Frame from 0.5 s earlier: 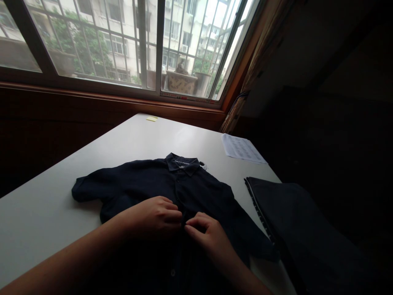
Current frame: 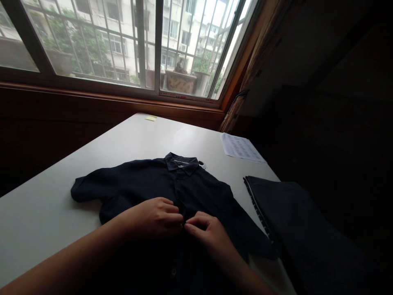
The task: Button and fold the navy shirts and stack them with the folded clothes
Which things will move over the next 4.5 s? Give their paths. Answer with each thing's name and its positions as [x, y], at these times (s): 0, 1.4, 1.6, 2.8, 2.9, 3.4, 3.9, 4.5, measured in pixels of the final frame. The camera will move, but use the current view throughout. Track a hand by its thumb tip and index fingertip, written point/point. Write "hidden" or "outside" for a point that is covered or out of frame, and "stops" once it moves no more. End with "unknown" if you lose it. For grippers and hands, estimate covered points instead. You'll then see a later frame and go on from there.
left hand: [182, 228]/[172, 230] [176, 222]/[170, 225] stops
right hand: [186, 226]/[184, 231] [186, 228]/[182, 227] [187, 228]/[182, 227] [184, 228]/[183, 229] [183, 228]/[183, 229] [183, 227]/[184, 229] [184, 227]/[184, 226] [188, 225]/[184, 222]

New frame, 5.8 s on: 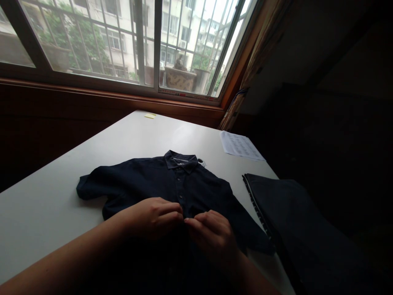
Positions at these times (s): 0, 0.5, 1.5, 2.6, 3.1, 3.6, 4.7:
navy short-sleeved button-up shirt: [182, 217] [182, 217] [182, 218] [178, 218] [174, 217] [174, 216] [177, 218]
left hand: [177, 222]/[178, 225] [176, 223]/[179, 227] [177, 223]/[179, 225] [175, 209]/[179, 211] [173, 205]/[181, 204] [170, 193]/[174, 194] [171, 193]/[176, 192]
right hand: [192, 224]/[186, 225] [193, 225]/[186, 225] [191, 225]/[192, 222] [184, 233]/[184, 230] [177, 249]/[177, 224] [181, 265]/[182, 251] [201, 259]/[196, 259]

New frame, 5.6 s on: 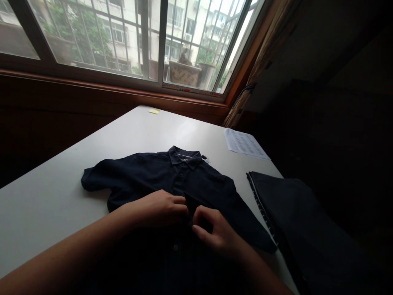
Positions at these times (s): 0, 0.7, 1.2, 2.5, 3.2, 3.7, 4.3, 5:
left hand: [180, 221]/[187, 217] [176, 187]/[172, 191] [177, 196]/[178, 196] [176, 227]/[184, 229] [182, 217]/[188, 218] [183, 216]/[187, 219] [183, 216]/[195, 212] [183, 216]/[194, 209]
right hand: [195, 230]/[198, 229] [201, 227]/[201, 224] [206, 216]/[203, 211] [199, 221]/[195, 226] [201, 219]/[201, 221] [202, 215]/[199, 216] [205, 216]/[205, 220] [203, 219]/[201, 224]

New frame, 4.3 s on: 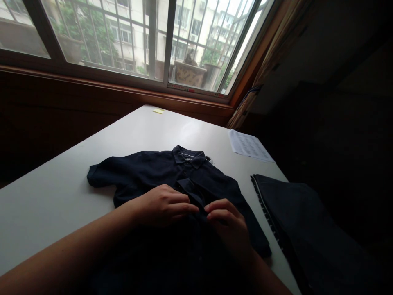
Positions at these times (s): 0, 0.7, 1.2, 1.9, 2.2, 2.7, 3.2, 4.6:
left hand: [186, 216]/[197, 212] [186, 216]/[197, 209] [186, 219]/[201, 222] [188, 219]/[191, 224] [187, 218]/[196, 217] [185, 216]/[191, 214] [185, 216]/[189, 215] [188, 218]/[190, 217]
right hand: [208, 216]/[208, 220] [206, 219]/[204, 224] [207, 218]/[204, 222] [206, 221]/[200, 226] [204, 223]/[198, 227] [208, 220]/[202, 225] [197, 237]/[195, 225] [195, 212]/[202, 221]

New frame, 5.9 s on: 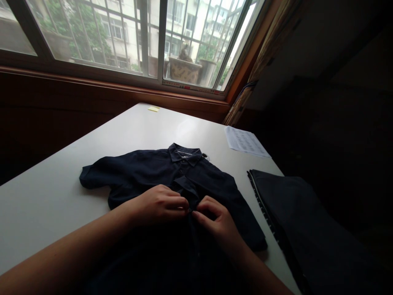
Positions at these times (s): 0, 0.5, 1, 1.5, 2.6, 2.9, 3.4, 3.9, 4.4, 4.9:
right hand: [194, 213]/[199, 219] [196, 211]/[198, 218] [194, 211]/[193, 212] [193, 212]/[191, 212] [192, 214]/[190, 213] [191, 218]/[195, 221] [191, 217]/[195, 221] [189, 216]/[194, 222] [190, 216]/[192, 221] [191, 213]/[193, 216]

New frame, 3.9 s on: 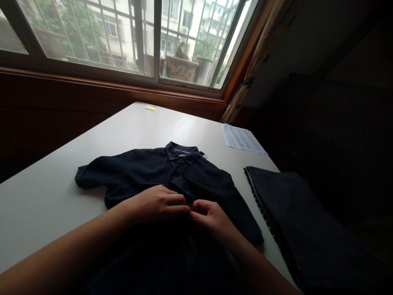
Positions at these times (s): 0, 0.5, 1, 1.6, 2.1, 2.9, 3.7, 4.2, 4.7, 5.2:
left hand: [180, 211]/[187, 212] [181, 213]/[184, 213] [179, 211]/[183, 213] [179, 213]/[183, 213] [179, 212]/[184, 212] [179, 212]/[181, 216] [181, 213]/[185, 217] [181, 211]/[187, 210] [181, 206]/[181, 206] [178, 202]/[177, 201]
right hand: [187, 214]/[192, 219] [187, 213]/[190, 218] [189, 211]/[191, 213] [188, 213]/[189, 215] [187, 212]/[187, 213] [188, 212]/[190, 215] [189, 212]/[190, 214] [189, 210]/[189, 212] [191, 208]/[197, 211] [184, 220]/[193, 219]

